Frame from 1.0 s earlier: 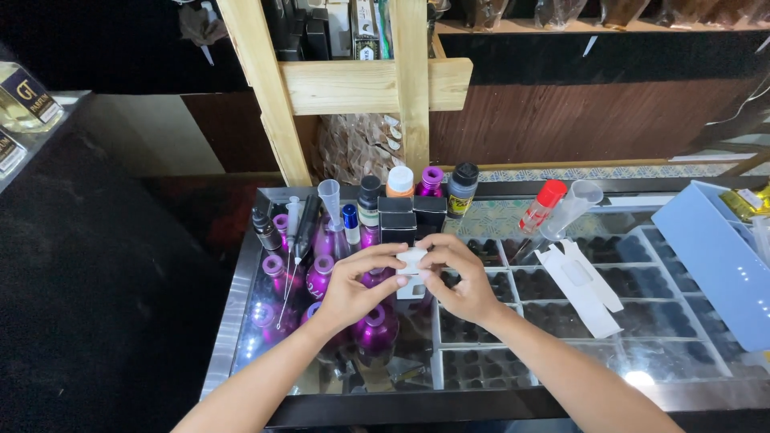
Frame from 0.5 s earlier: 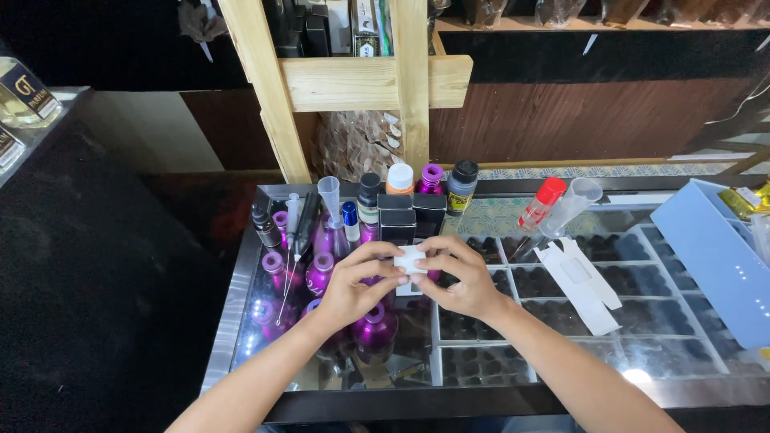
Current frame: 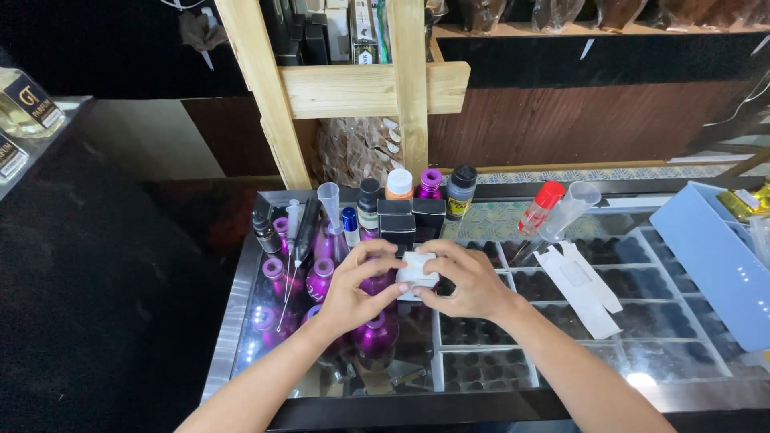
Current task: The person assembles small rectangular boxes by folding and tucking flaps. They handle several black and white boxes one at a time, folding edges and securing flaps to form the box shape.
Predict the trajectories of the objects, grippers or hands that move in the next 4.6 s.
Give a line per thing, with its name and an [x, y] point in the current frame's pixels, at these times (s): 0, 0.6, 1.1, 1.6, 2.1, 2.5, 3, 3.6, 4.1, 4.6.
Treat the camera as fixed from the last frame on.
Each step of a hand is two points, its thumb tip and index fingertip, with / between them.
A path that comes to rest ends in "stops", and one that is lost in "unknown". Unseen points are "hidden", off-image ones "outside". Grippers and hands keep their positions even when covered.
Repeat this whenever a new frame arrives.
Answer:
small white cardboard box: [416, 274] [429, 241] stops
white box blank with flaps: [580, 287] [580, 287] [580, 287] [580, 287] [580, 287] [567, 295] [486, 341] [394, 280] [382, 274] [388, 273]
left hand: [408, 284]/[405, 267] [409, 295]/[408, 294] [410, 296]/[408, 295] [439, 309]/[439, 303] [559, 288]/[560, 259] [542, 294]/[551, 270] [445, 330]/[458, 303] [407, 281]/[418, 276] [405, 277]/[414, 273] [414, 302]/[415, 250]
right hand: [419, 286]/[426, 276] [432, 251]/[429, 237] [431, 259]/[442, 247] [469, 297]/[471, 287] [568, 277]/[580, 265] [549, 290]/[560, 272] [456, 332]/[461, 281] [412, 251]/[427, 223] [418, 259]/[417, 260] [401, 283]/[409, 260]

